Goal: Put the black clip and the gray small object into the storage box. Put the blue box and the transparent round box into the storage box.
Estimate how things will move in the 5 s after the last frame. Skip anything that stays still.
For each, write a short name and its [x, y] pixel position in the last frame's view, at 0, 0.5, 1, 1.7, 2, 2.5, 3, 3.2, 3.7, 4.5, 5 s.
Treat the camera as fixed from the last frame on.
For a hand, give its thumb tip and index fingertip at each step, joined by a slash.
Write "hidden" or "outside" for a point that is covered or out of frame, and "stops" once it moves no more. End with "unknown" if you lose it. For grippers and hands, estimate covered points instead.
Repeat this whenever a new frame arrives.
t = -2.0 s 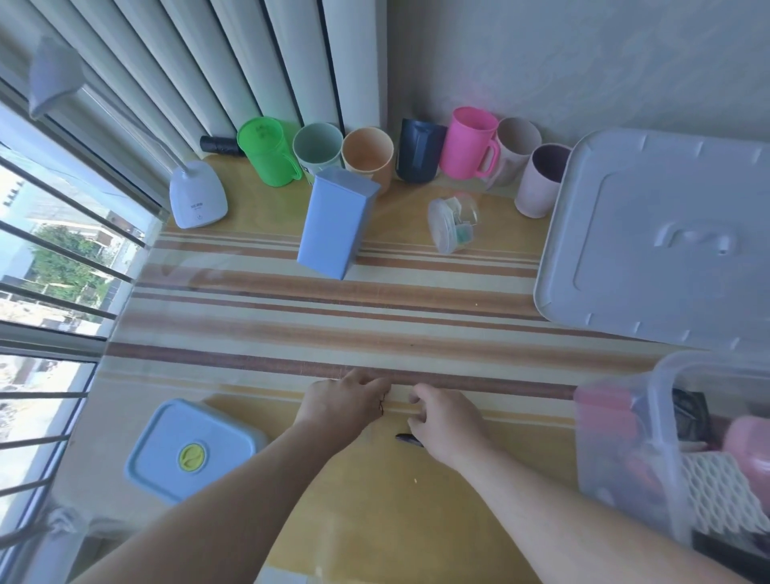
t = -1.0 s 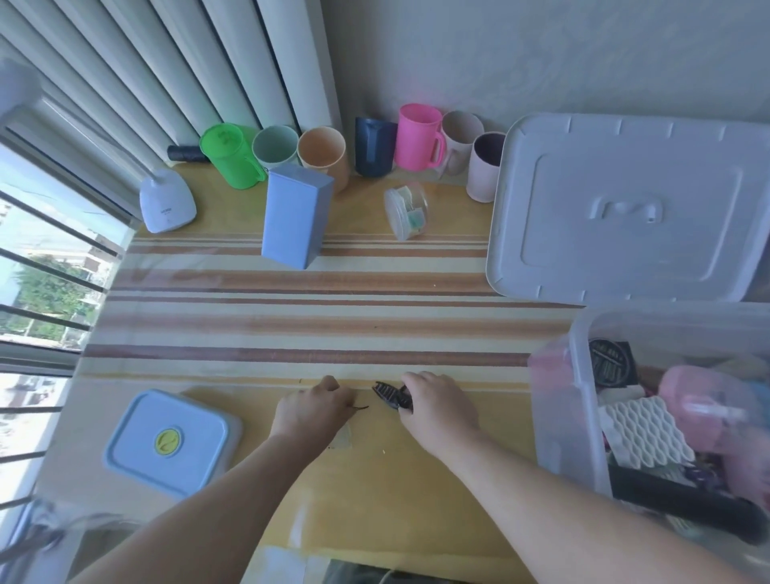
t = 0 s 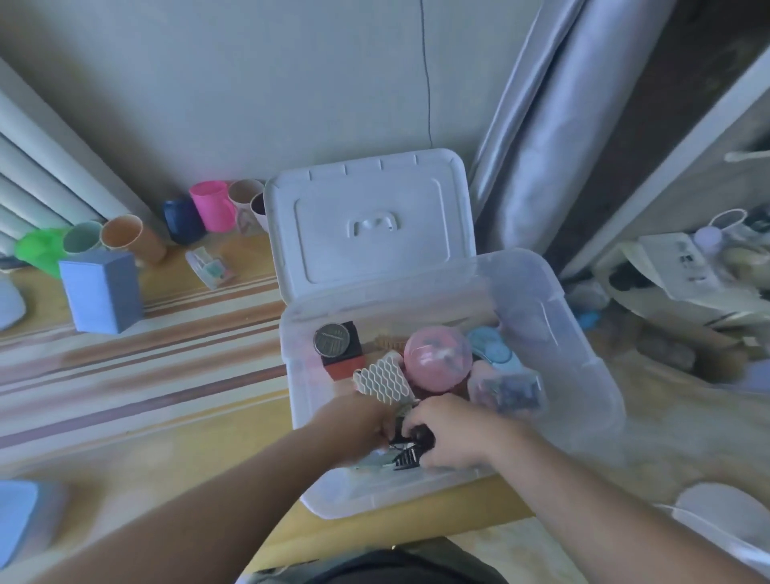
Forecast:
tall blue box: [102, 291] [102, 291] [102, 291] [113, 314] [127, 397] [135, 415] [118, 373] [202, 314] [337, 320] [468, 311] [484, 312]
transparent round box: [209, 266] [209, 266] [209, 266] [193, 282] [201, 367] [197, 384] [187, 348] [331, 321] [367, 380] [367, 370] [367, 370]
left hand: [383, 439]/[387, 435] [384, 406]/[376, 405] [169, 321]/[162, 292] [117, 335]/[79, 302] [121, 420]/[89, 388] [129, 438]/[97, 381] [100, 403]/[78, 338] [182, 356]/[160, 271] [340, 364]/[310, 282] [432, 321]/[429, 308] [467, 356]/[465, 298]
right hand: [426, 460]/[402, 435] [383, 411]/[372, 392] [215, 289]/[205, 270] [186, 282]/[196, 262] [200, 346]/[202, 345] [180, 412]/[200, 356] [177, 393]/[206, 313] [316, 370]/[349, 281] [359, 416]/[381, 331] [507, 323]/[510, 285] [486, 356]/[492, 306]

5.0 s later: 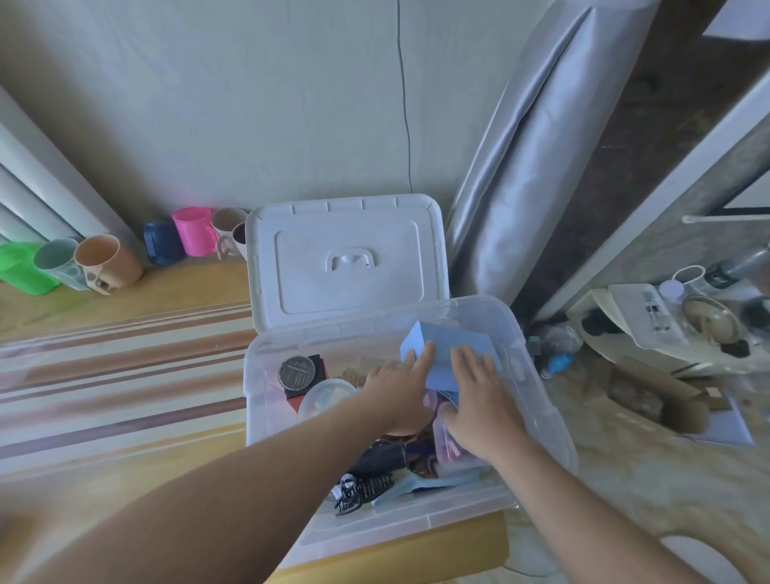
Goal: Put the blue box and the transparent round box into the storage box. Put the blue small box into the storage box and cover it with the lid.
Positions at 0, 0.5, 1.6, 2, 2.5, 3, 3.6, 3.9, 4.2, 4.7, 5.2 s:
blue-lidded container with yellow valve: outside outside [36, 527] [82, 380] [365, 367] [387, 396] [404, 453] stops
left hand: [429, 399]/[431, 341] [245, 379]/[262, 358] outside outside [307, 350]/[317, 358] [339, 382]/[345, 382] [396, 519]/[367, 477] [388, 486]/[369, 439] [395, 464]/[389, 415] [279, 284]/[272, 262] [282, 291]/[254, 276]
right hand: [449, 400]/[457, 349] [351, 372]/[368, 319] [30, 551]/outside [8, 457]/[23, 356] [376, 423]/[390, 327] [422, 441]/[429, 373] [425, 483]/[423, 438] [428, 475]/[415, 422] [415, 443]/[412, 396] [427, 271]/[424, 247] [428, 283]/[431, 273]

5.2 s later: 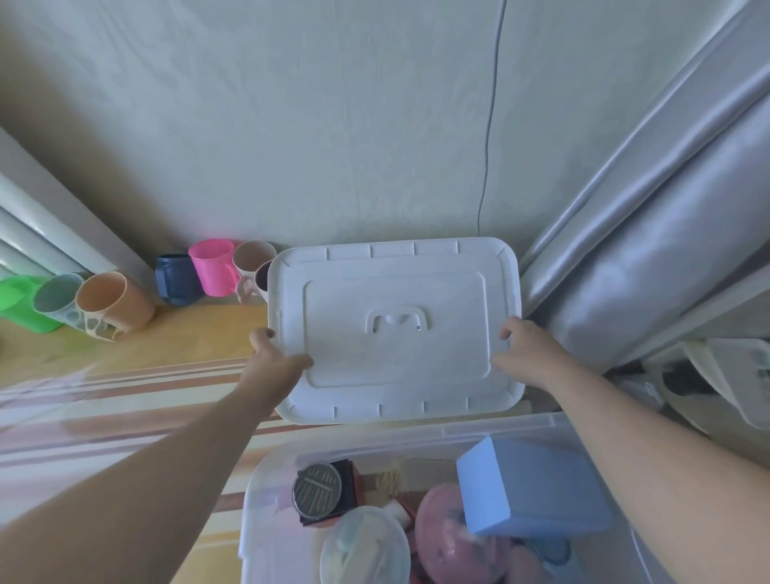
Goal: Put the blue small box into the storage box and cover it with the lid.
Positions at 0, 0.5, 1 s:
white storage box lid: [396, 329] [429, 296] [459, 505]
left hand: [307, 362]/[276, 338] [193, 310]/[244, 307] outside/[305, 563]
right hand: [498, 360]/[501, 345] [717, 299]/[668, 296] outside/[675, 501]

